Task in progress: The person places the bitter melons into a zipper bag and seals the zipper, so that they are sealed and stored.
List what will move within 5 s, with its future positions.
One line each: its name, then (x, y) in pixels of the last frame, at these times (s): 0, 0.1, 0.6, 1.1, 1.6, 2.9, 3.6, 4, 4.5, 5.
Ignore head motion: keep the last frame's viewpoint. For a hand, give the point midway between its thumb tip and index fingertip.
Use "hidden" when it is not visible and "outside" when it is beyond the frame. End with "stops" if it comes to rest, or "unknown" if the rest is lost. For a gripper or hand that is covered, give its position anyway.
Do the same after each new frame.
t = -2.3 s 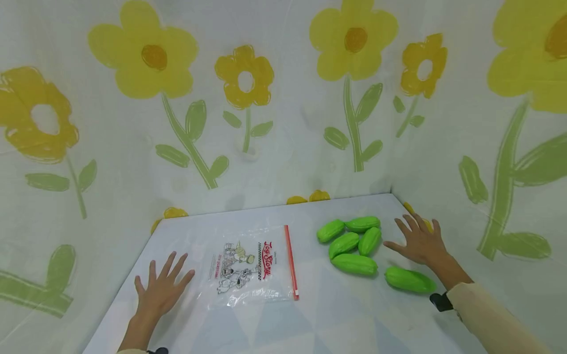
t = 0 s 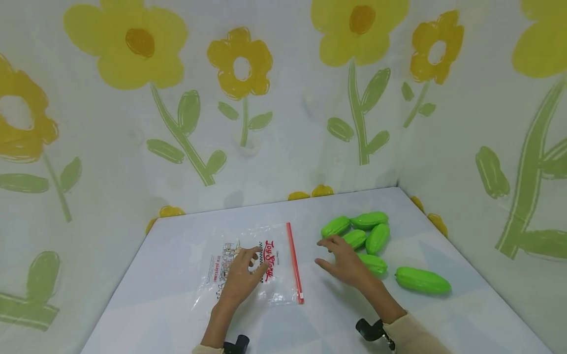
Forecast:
left hand: (263, 257) (265, 257) (277, 256) (283, 259) (285, 259) (289, 257) (276, 252) (274, 251) (262, 245) (252, 242)
right hand: (315, 255) (312, 256) (302, 258) (299, 258) (295, 257) stops

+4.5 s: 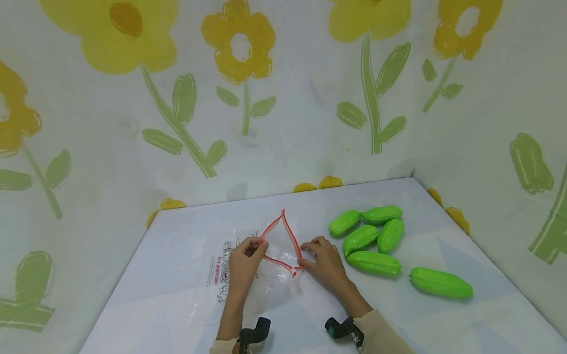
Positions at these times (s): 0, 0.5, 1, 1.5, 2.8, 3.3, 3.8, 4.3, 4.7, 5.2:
clear zipper bag with red zip: (248, 269) (247, 268) (247, 261) (244, 259) (240, 259) stops
green bitter melon: (441, 283) (441, 283) (441, 283) (441, 283) (441, 284) (419, 267) (358, 247) (315, 241) (293, 238) (282, 242)
right hand: (298, 256) (298, 256) (300, 253) (349, 251) (430, 285) (413, 263) (359, 242) (318, 232) (294, 230) (284, 234)

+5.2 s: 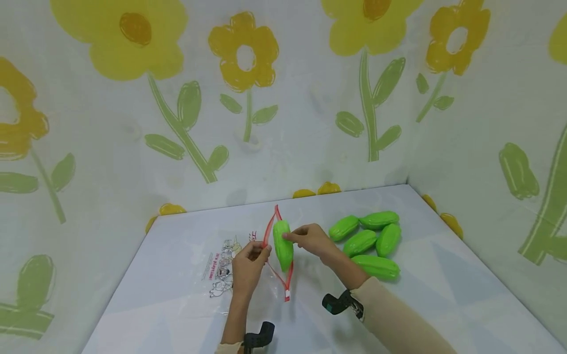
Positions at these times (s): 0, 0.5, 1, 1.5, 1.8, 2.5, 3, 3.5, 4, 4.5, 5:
green bitter melon: (283, 245) (264, 266) (264, 268) stops
green bitter melon: (375, 267) (375, 267) (375, 267) (375, 267) (370, 265) (367, 263) (347, 256) (319, 251) (307, 251) (294, 250) (282, 258)
right hand: (286, 238) (302, 238) (355, 246) (366, 261) (367, 264) (367, 265) (346, 251) (322, 244) (307, 246) (297, 245) (290, 247)

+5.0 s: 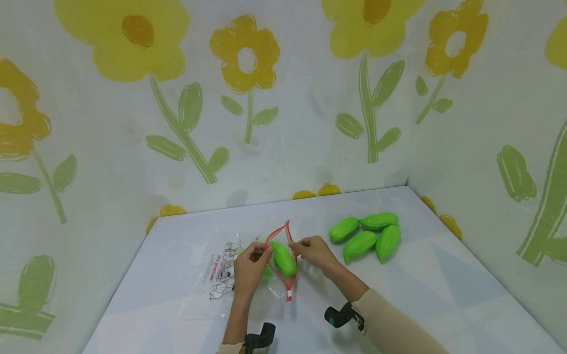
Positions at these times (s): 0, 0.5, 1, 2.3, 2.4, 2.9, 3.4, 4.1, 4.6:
green bitter melon: (266, 272) (266, 272) (265, 271) (258, 259) stops
green bitter melon: (283, 259) (281, 260) (276, 260) (271, 254) stops
green bitter melon: (360, 244) (360, 244) (360, 244) (360, 244) (360, 244) (354, 244) (343, 236) (312, 234) (284, 233)
left hand: (269, 250) (269, 249) (269, 249) (248, 241) stops
right hand: (290, 248) (291, 257) (281, 262) (344, 244) (347, 246) (358, 246) (347, 241) (317, 231) (286, 231)

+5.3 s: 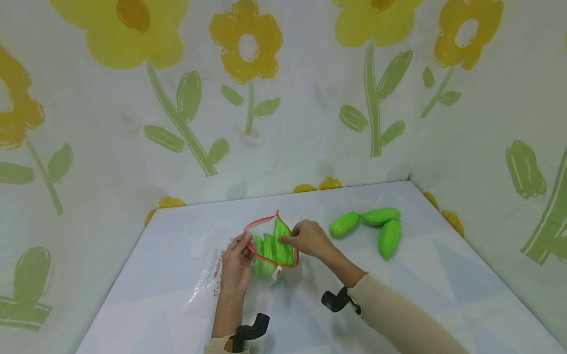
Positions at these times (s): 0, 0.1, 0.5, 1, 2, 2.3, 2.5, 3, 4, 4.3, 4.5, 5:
green bitter melon: (268, 252) (268, 252) (264, 259) stops
green bitter melon: (389, 238) (389, 238) (389, 238) (389, 238) (387, 240) (387, 240) (387, 239) (390, 240) (372, 233) (365, 231) (361, 231) (351, 233)
right hand: (283, 243) (283, 245) (278, 250) (289, 241) (390, 227) (392, 235) (392, 239) (397, 236) (378, 227) (370, 226) (366, 225) (355, 226)

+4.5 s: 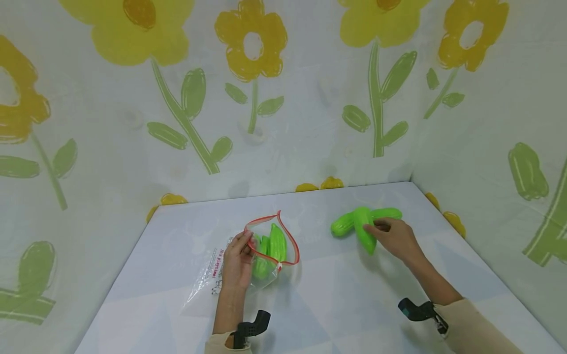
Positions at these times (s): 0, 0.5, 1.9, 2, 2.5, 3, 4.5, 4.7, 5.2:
green bitter melon: (263, 257) (263, 257) (262, 258) (262, 258) (262, 258) (263, 258) (260, 268) stops
green bitter melon: (365, 230) (355, 231) (312, 237) (309, 238) (294, 243) (291, 243) (282, 243) stops
right hand: (368, 225) (357, 226) (314, 232) (311, 234) (296, 240) (292, 240) (282, 239) stops

